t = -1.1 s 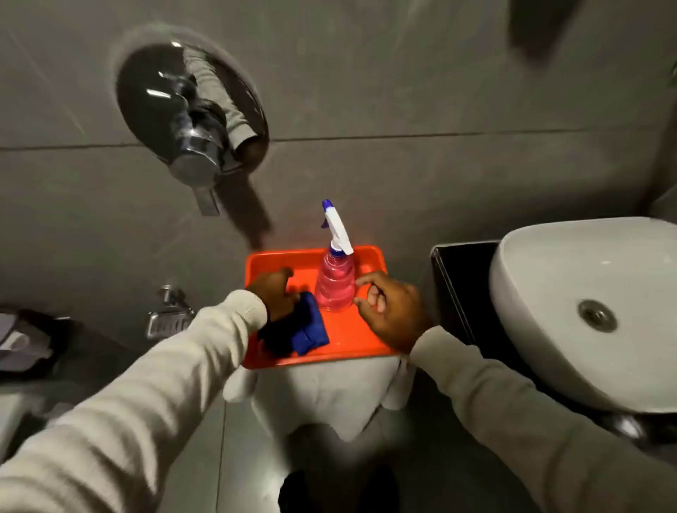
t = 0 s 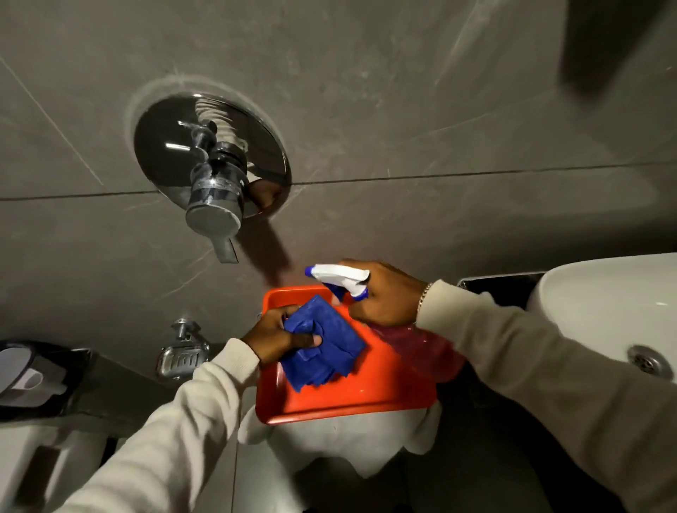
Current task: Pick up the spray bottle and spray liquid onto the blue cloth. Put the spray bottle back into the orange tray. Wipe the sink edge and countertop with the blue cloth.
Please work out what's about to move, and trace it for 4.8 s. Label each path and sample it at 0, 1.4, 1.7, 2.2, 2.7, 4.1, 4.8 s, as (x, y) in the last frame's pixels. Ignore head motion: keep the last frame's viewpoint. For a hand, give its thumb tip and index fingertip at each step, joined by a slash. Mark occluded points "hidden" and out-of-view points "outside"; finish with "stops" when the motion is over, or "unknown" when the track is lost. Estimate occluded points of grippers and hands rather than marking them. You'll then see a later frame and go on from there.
pink spray bottle: (397, 331) (443, 381) (409, 320) (354, 312) stops
blue cloth: (322, 343) (327, 357) (319, 360) (298, 386) (467, 430) outside outside
left hand: (317, 343)/(316, 324) (319, 361)/(328, 338) (308, 364)/(313, 335) (288, 394)/(290, 349) (461, 430)/(469, 394) outside outside
right hand: (354, 303)/(317, 271) (378, 371)/(372, 335) (370, 276)/(374, 273) (332, 275)/(340, 274) (525, 396)/(458, 381) outside/(664, 491) outside

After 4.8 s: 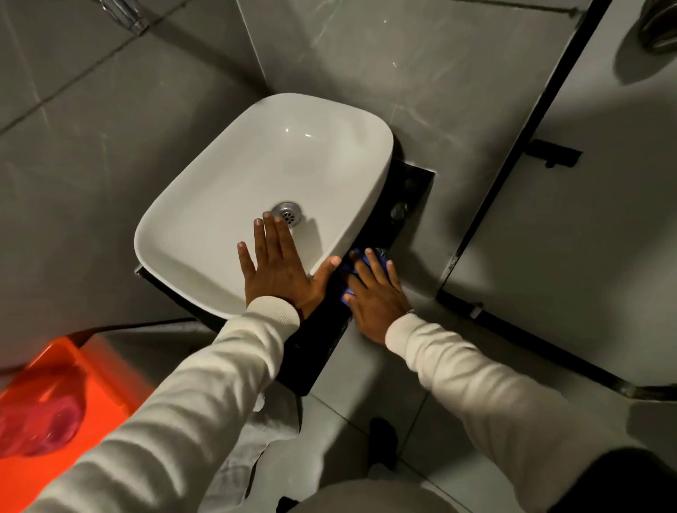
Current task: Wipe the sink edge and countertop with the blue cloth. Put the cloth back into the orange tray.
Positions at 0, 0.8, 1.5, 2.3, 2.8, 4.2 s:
blue cloth: (365, 273) (383, 236) (419, 178) (416, 174) (385, 249) outside
left hand: (332, 257)/(276, 216) (360, 228)/(311, 184) (389, 188)/(346, 147) (389, 184)/(353, 148) (357, 227)/(326, 194) outside
right hand: (349, 295)/(346, 274) (362, 269)/(365, 235) (396, 193)/(409, 162) (384, 188)/(397, 158) (346, 268)/(370, 237) outside

